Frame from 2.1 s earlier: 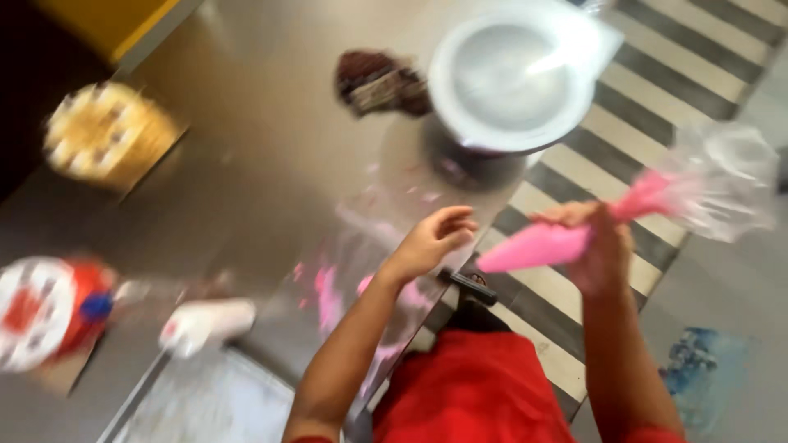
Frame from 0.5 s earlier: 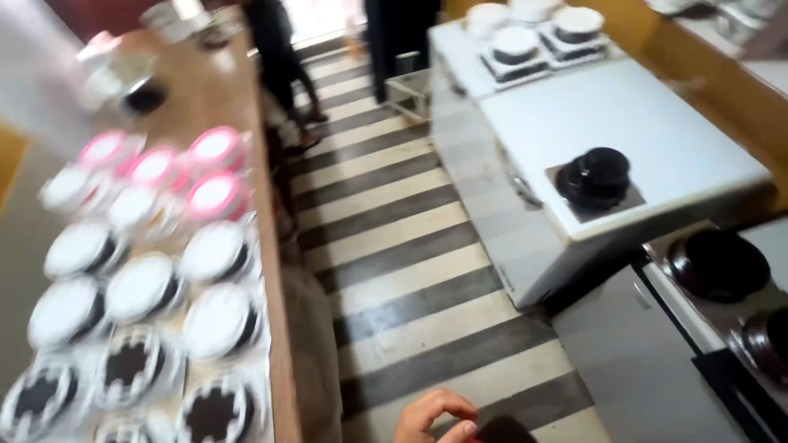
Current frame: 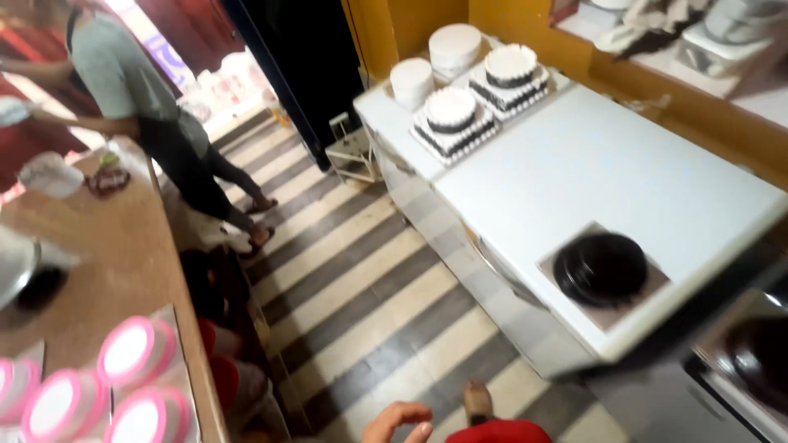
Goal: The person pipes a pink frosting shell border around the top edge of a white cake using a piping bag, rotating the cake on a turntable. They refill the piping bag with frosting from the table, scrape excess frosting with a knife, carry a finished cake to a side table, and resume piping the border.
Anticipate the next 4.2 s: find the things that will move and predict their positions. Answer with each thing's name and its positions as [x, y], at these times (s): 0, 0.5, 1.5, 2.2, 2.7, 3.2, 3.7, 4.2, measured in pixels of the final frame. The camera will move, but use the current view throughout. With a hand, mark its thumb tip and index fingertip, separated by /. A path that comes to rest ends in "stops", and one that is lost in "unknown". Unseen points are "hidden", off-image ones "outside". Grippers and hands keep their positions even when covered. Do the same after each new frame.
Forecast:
round white cake on square board: [411, 82] [411, 82] [418, 85] [331, 236] outside hidden hidden hidden
left hand: [423, 424]/[421, 413] [366, 302]/[365, 298] [417, 151]/[419, 149] [300, 346]/[305, 332] outside unknown
right hand: [536, 416]/[537, 414] [433, 227]/[435, 224] [441, 173]/[465, 166] unknown

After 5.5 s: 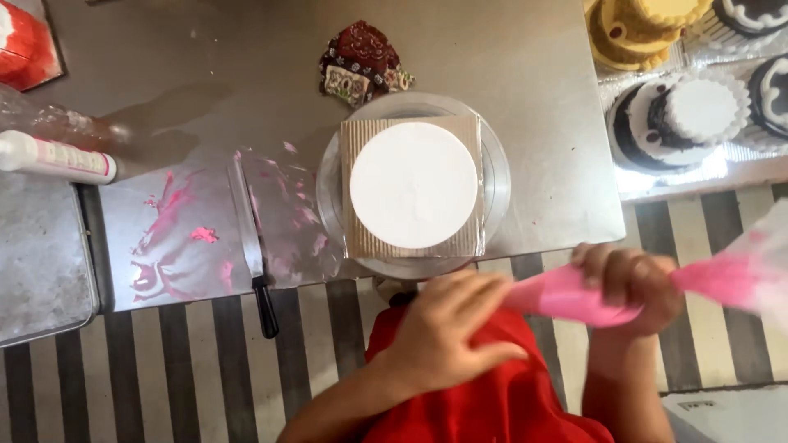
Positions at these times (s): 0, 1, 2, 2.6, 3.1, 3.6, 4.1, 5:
pink frosting piping bag: [603, 295] [552, 251] [553, 247] [554, 245] stops
left hand: [514, 345]/[498, 283] [369, 259]/[355, 238] [347, 255]/[333, 230] [343, 271]/[332, 233] [342, 274]/[332, 235] [343, 278]/[333, 235] [338, 279]/[326, 238] [334, 278]/[321, 240]
right hand: [650, 266]/[630, 306] [605, 216]/[585, 251] [600, 217]/[591, 249] [601, 214]/[596, 247] [601, 211]/[598, 246] [602, 210]/[599, 244] stops

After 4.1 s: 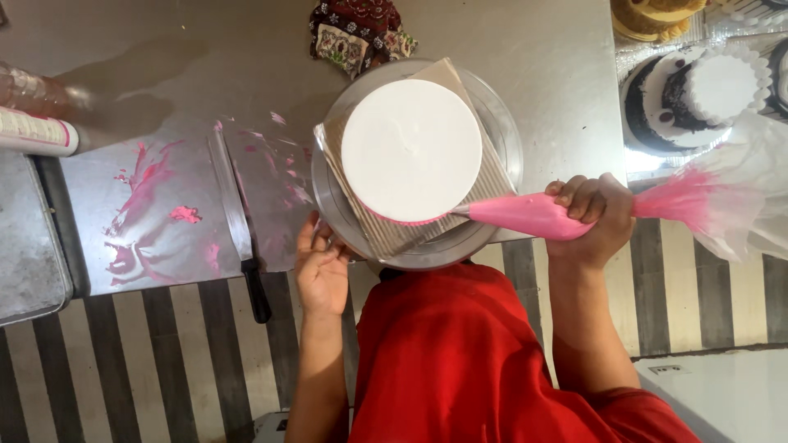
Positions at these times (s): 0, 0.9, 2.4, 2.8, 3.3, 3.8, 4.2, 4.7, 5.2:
pink frosting piping bag: [564, 213] [566, 213] [596, 236] [578, 288] [600, 195] [549, 161] [553, 161] [553, 158] [554, 153]
round white cake on square board: [411, 151] [415, 150] [416, 156] [416, 157] [416, 157] [407, 162] [408, 162] [406, 166] [403, 169]
round metal cake turntable: [416, 164] [412, 163] [408, 156] [408, 156] [408, 156] [394, 159] [393, 158] [390, 159] [388, 162]
left hand: [329, 253]/[316, 210] [325, 252]/[311, 212] [344, 242]/[322, 202] [506, 313]/[505, 265] [343, 261]/[330, 258] [373, 273]/[355, 234] [369, 274]/[350, 232] [343, 265]/[326, 225] [331, 266]/[322, 221]
right hand: [608, 182]/[603, 217] [608, 185]/[607, 216] [663, 208]/[633, 246] [639, 266]/[572, 285] [660, 121]/[637, 176] [581, 86]/[579, 139] [582, 95]/[583, 144] [585, 93]/[587, 139] [589, 86]/[586, 128]

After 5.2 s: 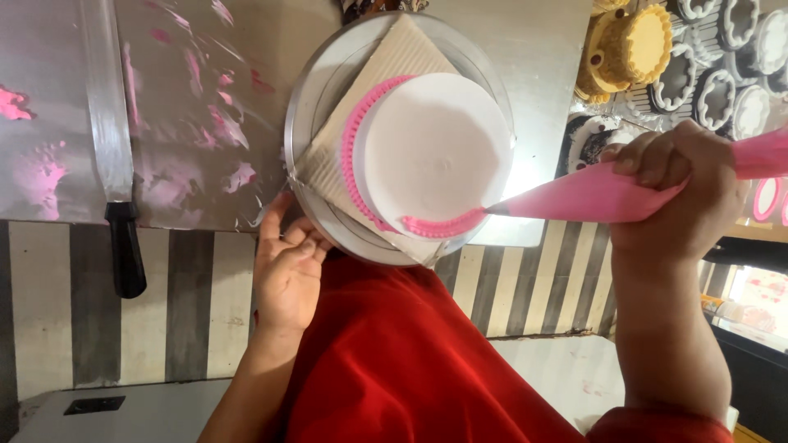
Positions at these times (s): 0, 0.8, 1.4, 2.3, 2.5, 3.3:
pink frosting piping bag: [625, 188] [639, 174] [649, 166] [672, 162] [673, 159] [547, 198]
round white cake on square board: [428, 155] [425, 147] [430, 143] [440, 145] [437, 145] [331, 110]
round metal cake turntable: [399, 140] [396, 142] [397, 145] [394, 140] [389, 138] [344, 120]
left hand: [309, 249]/[294, 189] [314, 255]/[302, 195] [308, 251]/[299, 196] [264, 235]/[235, 187] [273, 236]/[253, 191] [231, 248]/[249, 242]
right hand: [683, 142]/[676, 177] [705, 128]/[697, 176] [713, 119]/[716, 165] [738, 114]/[734, 165] [752, 111]/[734, 164] [556, 165]/[529, 177]

